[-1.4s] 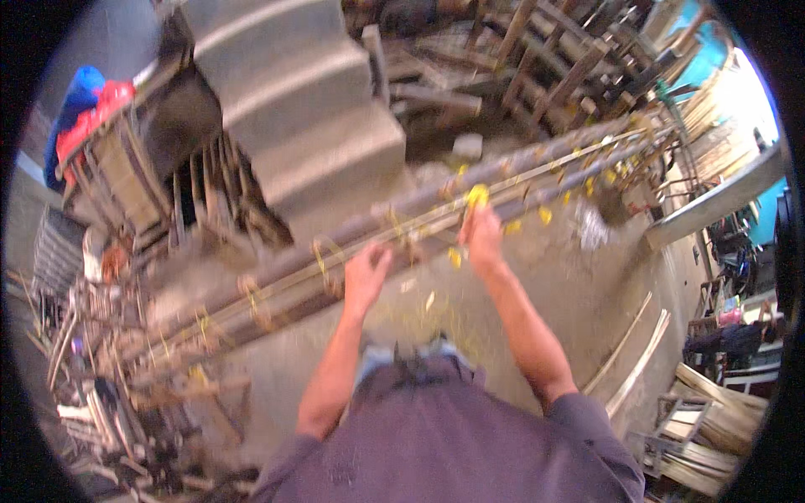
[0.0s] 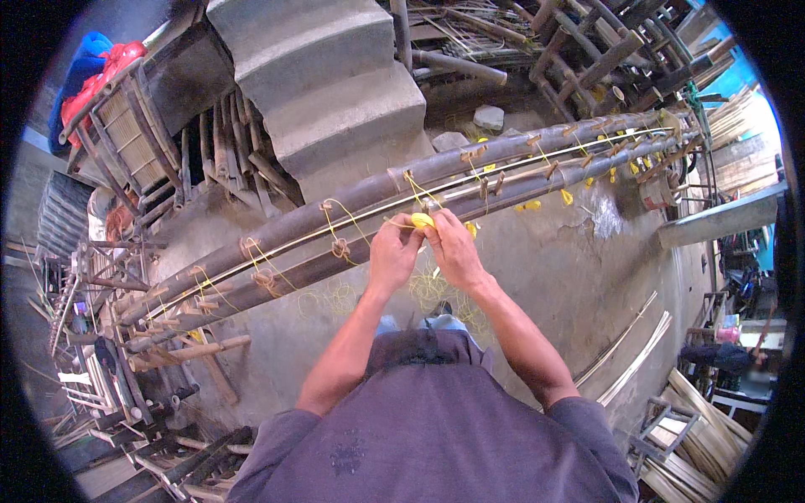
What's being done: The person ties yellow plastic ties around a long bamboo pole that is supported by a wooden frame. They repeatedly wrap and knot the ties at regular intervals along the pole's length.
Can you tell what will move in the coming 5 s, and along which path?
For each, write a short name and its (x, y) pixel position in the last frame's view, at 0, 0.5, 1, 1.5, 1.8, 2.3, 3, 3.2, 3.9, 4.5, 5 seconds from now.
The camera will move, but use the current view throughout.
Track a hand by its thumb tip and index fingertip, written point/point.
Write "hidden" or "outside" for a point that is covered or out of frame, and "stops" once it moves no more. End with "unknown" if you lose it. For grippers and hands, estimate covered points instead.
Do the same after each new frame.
yellow string bundle: (421, 221) (399, 209) (407, 205) (414, 189) (402, 197) (394, 157) (398, 215) stops
left hand: (416, 229)/(415, 229) (395, 220)/(391, 220) (389, 218)/(391, 221) (417, 252)/(416, 237) (409, 234)/(387, 192) (446, 259)/(429, 196) (419, 294)/(420, 292) (407, 289)/(421, 284) (409, 297)/(418, 295) (406, 293)/(417, 286) (404, 294)/(419, 288)
right hand: (430, 225)/(435, 223) (406, 215)/(409, 213) (407, 216)/(409, 223) (413, 202)/(416, 209) (413, 206)/(410, 210) (418, 157)/(418, 144) (420, 289)/(419, 280) (416, 315)/(410, 311) (431, 283)/(429, 280) (412, 293)/(410, 293) (415, 294)/(411, 291)

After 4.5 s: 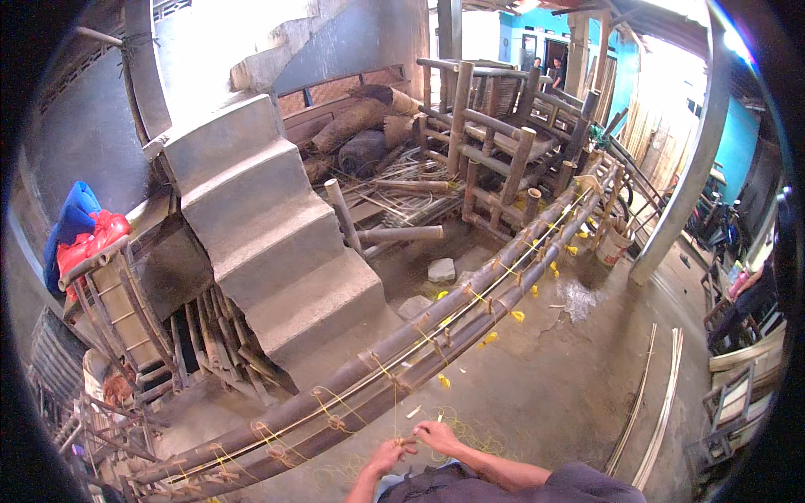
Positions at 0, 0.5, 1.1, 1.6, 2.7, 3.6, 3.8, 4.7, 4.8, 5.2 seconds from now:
left hand: (403, 446)/(412, 439) (403, 448)/(415, 440) (402, 445)/(413, 439) (395, 439)/(407, 435) (397, 439)/(407, 432) (402, 441)/(411, 438) (403, 440)/(409, 435) (405, 434)/(409, 432) (405, 432)/(408, 429) (417, 432)/(418, 430)
right hand: (409, 444)/(408, 446) (412, 445)/(408, 444) (415, 437)/(414, 438) (405, 454)/(406, 453) (407, 457)/(407, 458) (411, 453)/(410, 453) (410, 459)/(411, 459) (413, 448)/(414, 443) (412, 447)/(414, 443) (416, 430)/(416, 432)

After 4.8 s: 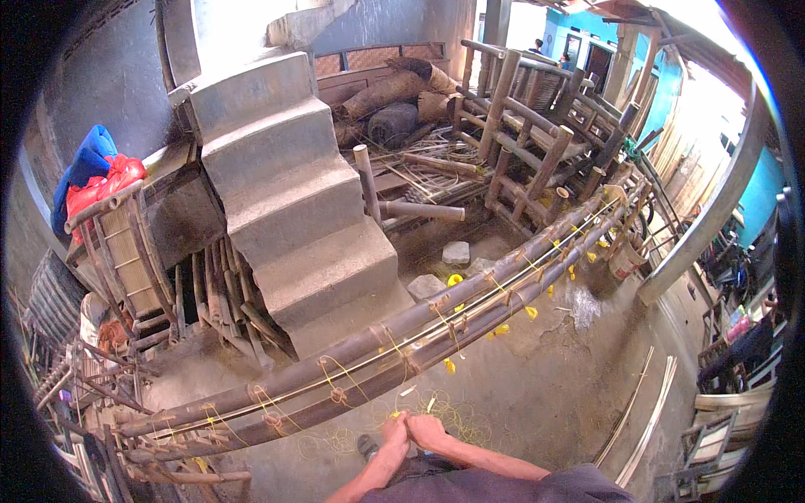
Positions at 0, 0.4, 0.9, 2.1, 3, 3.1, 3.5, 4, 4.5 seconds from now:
yellow string bundle: (395, 415) (406, 410) (397, 404) (400, 374) (400, 378) (396, 395) (403, 386) (397, 380) (392, 383)
left hand: (403, 412)/(407, 410) (418, 415)/(419, 413) (401, 408)/(397, 404) (392, 382)/(388, 377) (397, 402)/(395, 398) (393, 398)/(390, 394) (397, 392)/(394, 385) (392, 395)/(394, 393) (388, 396)/(390, 396)
right hand: (409, 429)/(411, 425) (417, 413)/(417, 415) (410, 406)/(407, 401) (411, 376)/(409, 375) (406, 386)/(406, 389) (406, 393)/(405, 394) (409, 377)/(410, 377) (401, 391)/(399, 385) (402, 395)/(400, 389)

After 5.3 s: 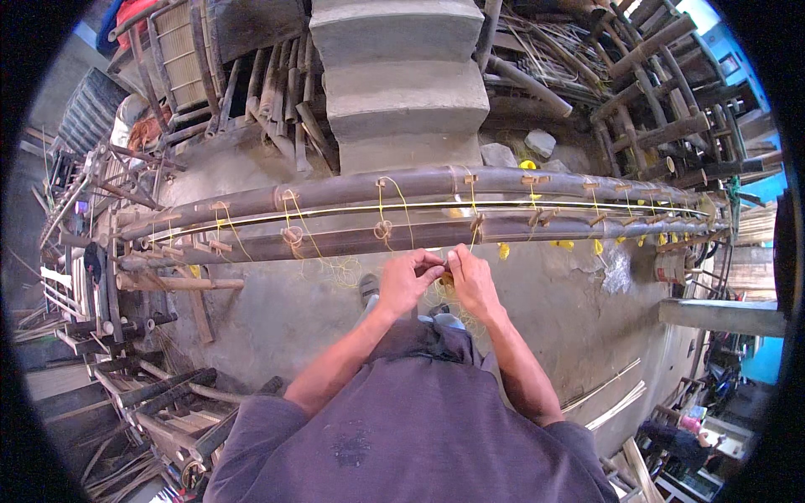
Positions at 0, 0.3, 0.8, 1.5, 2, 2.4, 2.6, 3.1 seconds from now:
yellow string bundle: (447, 274) (442, 266) (438, 254) (442, 240) (432, 268) (441, 260) (436, 261) (453, 257)
left hand: (441, 270)/(439, 264) (433, 256)/(432, 249) (431, 258)/(428, 250) (429, 251)/(431, 252) (434, 270)/(433, 267) (434, 270)/(432, 265) (436, 274)/(440, 275) (405, 284)/(398, 271)
right hand: (451, 255)/(453, 255) (441, 260)/(441, 253) (438, 261)/(442, 252) (458, 250)/(461, 243) (439, 273)/(440, 267) (445, 275)/(449, 267) (452, 280)/(450, 272) (460, 283)/(464, 266)

